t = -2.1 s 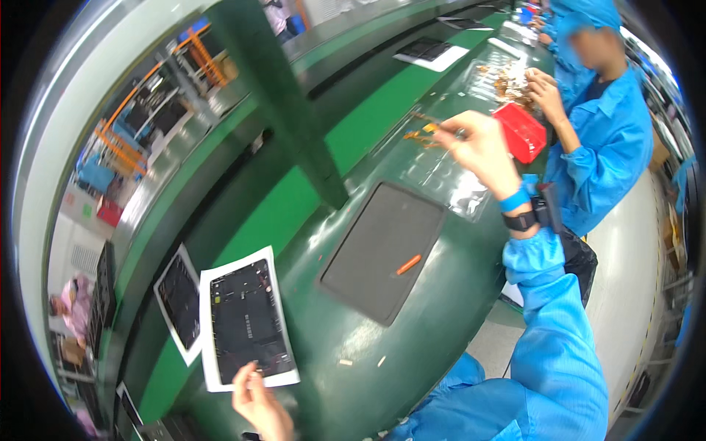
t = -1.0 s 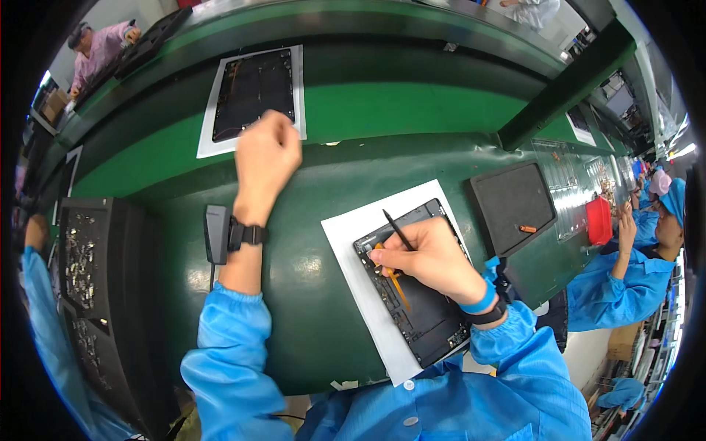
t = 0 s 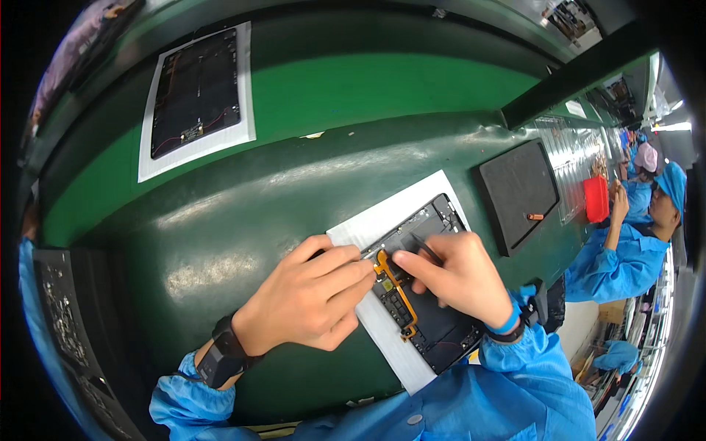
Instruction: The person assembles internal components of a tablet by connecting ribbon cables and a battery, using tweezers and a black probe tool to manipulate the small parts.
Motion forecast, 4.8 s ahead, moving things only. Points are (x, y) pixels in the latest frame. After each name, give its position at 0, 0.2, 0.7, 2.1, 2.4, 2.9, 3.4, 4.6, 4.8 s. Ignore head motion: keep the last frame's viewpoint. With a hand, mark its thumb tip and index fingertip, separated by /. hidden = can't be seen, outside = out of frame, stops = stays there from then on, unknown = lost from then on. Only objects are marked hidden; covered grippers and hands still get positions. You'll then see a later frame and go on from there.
orange ribbon cable: (398, 291) (399, 288) (399, 293) (394, 269) stops
black probe tool: (429, 252) (437, 302) (431, 314) (557, 221) (534, 200) (454, 289) (431, 293) (537, 181) (547, 167)
short orange cylindrical tool: (535, 217) (535, 217) (535, 217) (535, 217) (533, 203) (445, 292) (422, 300) hidden hidden
left hand: (345, 299)/(371, 280) (346, 302)/(378, 279) (342, 310)/(376, 275) (358, 324)/(381, 305) (369, 326)/(392, 313) (373, 322)/(394, 313) (381, 317)/(393, 308) (385, 295)/(392, 286) (384, 301)/(398, 298)
right hand: (401, 262)/(427, 281) (408, 320)/(434, 324) (412, 316)/(416, 331) (541, 225)/(543, 224) (525, 208)/(531, 203) (436, 299)/(435, 287) (420, 306)/(418, 293) (426, 295)/(420, 291) (537, 171)/(531, 178)

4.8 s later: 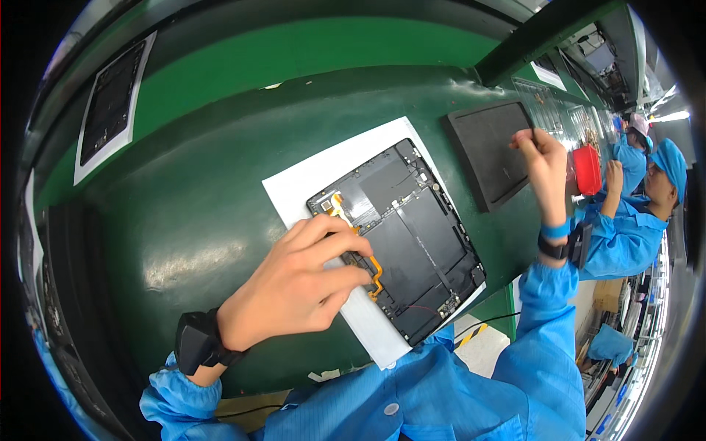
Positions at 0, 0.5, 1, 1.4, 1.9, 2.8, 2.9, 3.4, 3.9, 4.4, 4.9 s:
black probe tool: (532, 127) (435, 255) (423, 256) (421, 261) (418, 256) (427, 268) (427, 257) (422, 263) (435, 256) (429, 259) (428, 272)
left hand: (347, 285)/(362, 281) (338, 300)/(354, 289) (349, 296)/(351, 276) (350, 295)/(351, 273) (341, 286)/(351, 273) (342, 278)/(338, 245) (338, 278)/(335, 241) (328, 264)/(315, 214) (325, 270)/(331, 223) (332, 269)/(337, 220) (343, 295)/(337, 220)
right hand: (521, 131)/(516, 141) (448, 230)/(420, 250) (403, 260)/(421, 249) (402, 264)/(421, 258) (393, 265)/(410, 258) (406, 272)/(418, 270) (408, 259)/(424, 256) (396, 268)/(414, 266) (411, 258)/(428, 254) (404, 266)/(419, 259) (393, 279)/(404, 273)

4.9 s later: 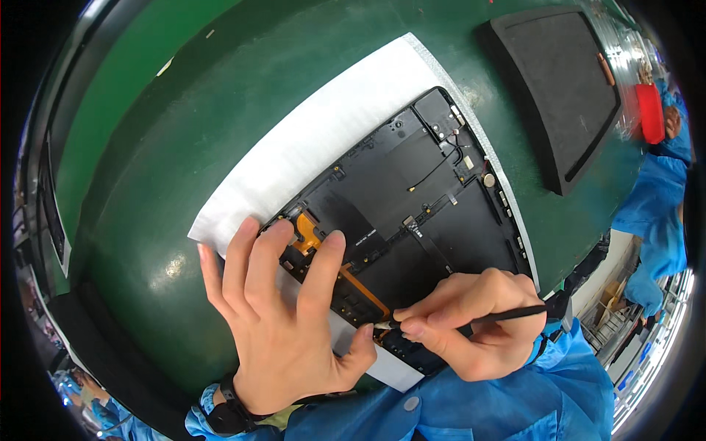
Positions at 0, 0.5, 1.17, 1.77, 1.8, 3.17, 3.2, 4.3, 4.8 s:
black tablet chassis on white sheet: (403, 226) (403, 226) (403, 226) (403, 226) (403, 226) outside outside (136, 13) (136, 13)
black probe tool: (463, 320) (471, 313) (456, 293) (542, 209) (536, 210) (671, 132) (669, 123) hidden hidden
left hand: (354, 325)/(325, 242) (320, 329)/(325, 268) (300, 302)/(317, 251) (239, 278)/(235, 276) (244, 283)/(240, 295) (124, 20)/(116, 17) (122, 20)/(113, 20) unknown
right hand: (412, 328)/(427, 324) (423, 314)/(448, 318) (419, 305)/(440, 299) (534, 232)/(527, 232) (528, 236)/(522, 233) (667, 131)/(665, 128) (666, 119)/(663, 112) unknown

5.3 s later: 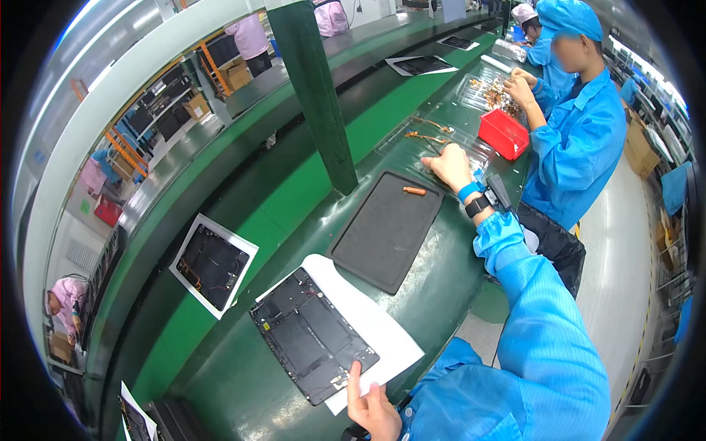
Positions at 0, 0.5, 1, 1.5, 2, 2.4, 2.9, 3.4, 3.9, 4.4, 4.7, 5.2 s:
black tablet chassis on white sheet: (312, 334) (347, 328) (347, 328) (347, 328) (347, 328) (347, 328) (347, 328) (345, 317) (371, 315) (376, 298) stops
orange ribbon cable: (432, 171) (445, 164) (450, 157) (455, 165) (367, 304) (384, 356) (363, 337) (351, 325) (343, 317) (347, 311) (353, 306) (345, 303)
black probe tool: hidden (454, 137) (462, 152) (470, 167) (383, 308) (376, 302) (422, 266) (360, 275) (332, 278) (341, 277) (337, 272) (377, 303)
left hand: (373, 382)/(354, 364) (441, 402)/(429, 367) (426, 204)/(429, 191) (420, 184)/(425, 177) (354, 289)/(343, 277) (354, 386)/(347, 359) (289, 310)/(282, 280) (313, 338)/(310, 294) (319, 323)/(312, 303) (305, 316)/(304, 304) (311, 318)/(312, 305) (319, 327)/(327, 306)
right hand: (425, 159)/(441, 163) (445, 142)/(443, 144) (451, 152)/(452, 154) (453, 176)/(449, 173) (383, 305)/(376, 301) (371, 368)/(339, 350) (425, 338)/(419, 312) (530, 276)/(506, 276) (323, 305)/(332, 308) (331, 299)/(337, 298) (332, 296)/(347, 294) (364, 316)/(379, 314)

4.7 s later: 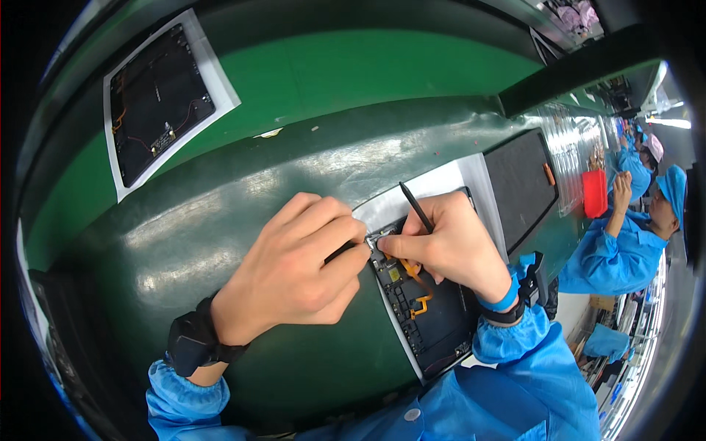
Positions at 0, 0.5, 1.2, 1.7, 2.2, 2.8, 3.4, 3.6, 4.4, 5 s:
orange ribbon cable: (419, 282) (408, 269) (403, 275) (406, 271) (404, 270) (408, 261) stops
black probe tool: (418, 212) (443, 290) (432, 307) (433, 303) (422, 297) (555, 176) (492, 246) (453, 280) (439, 283) (398, 323)
short orange cylindrical tool: (549, 174) (549, 174) (549, 174) (549, 174) (549, 174) (549, 174) (527, 243) (445, 289) (438, 292) hidden
left hand: (339, 268)/(361, 251) (340, 285)/(377, 260) (351, 289)/(376, 255) (357, 286)/(379, 255) (356, 278)/(378, 250) (384, 317)/(405, 280) (391, 308)/(408, 294) (369, 307)/(391, 297) (369, 311)/(394, 304) (383, 295)/(396, 282)
right hand: (386, 242)/(412, 254) (418, 301)/(434, 304) (413, 306)/(418, 317) (412, 295)/(428, 320) (409, 295)/(426, 311) (542, 182)/(548, 179) (513, 248)/(510, 241) (437, 290)/(433, 284) (425, 297)/(424, 283) (421, 316)/(410, 303)

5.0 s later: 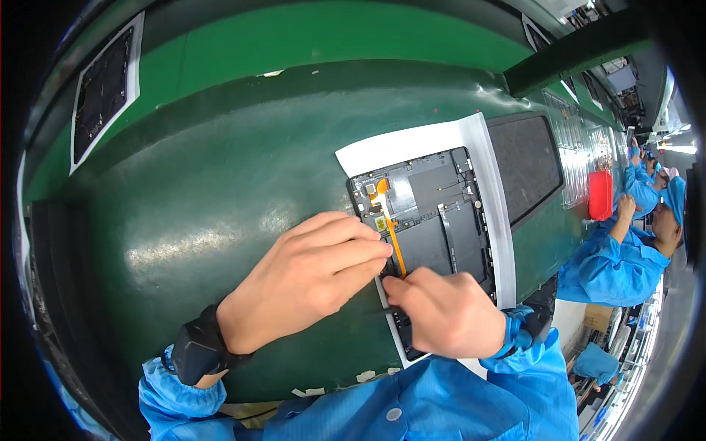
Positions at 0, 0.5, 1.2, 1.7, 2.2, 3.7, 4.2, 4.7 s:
black tablet chassis on white sheet: (425, 243) (425, 243) (425, 243) (425, 243) (425, 243) (425, 243) (425, 243) (425, 218)
orange ribbon cable: (393, 237) (393, 237) (393, 237) (393, 237) (393, 237) (393, 237) (393, 237) (390, 194)
black probe tool: (381, 311) (367, 311) (473, 255) (458, 272) (469, 270) (457, 276) (523, 267) (530, 267)
left hand: (364, 275)/(381, 260) (377, 262)/(390, 251) (363, 282)/(385, 274) (362, 285)/(382, 277) (367, 293)/(389, 283) (364, 290)/(368, 291) (318, 176)/(326, 136) (350, 128)/(339, 119)
right hand: (408, 305)/(396, 288) (402, 294)/(405, 291) (471, 241)/(460, 247) (434, 273)/(458, 269) (435, 274)/(452, 272) (421, 275)/(434, 275) (515, 256)/(523, 265) (527, 254)/(528, 262)

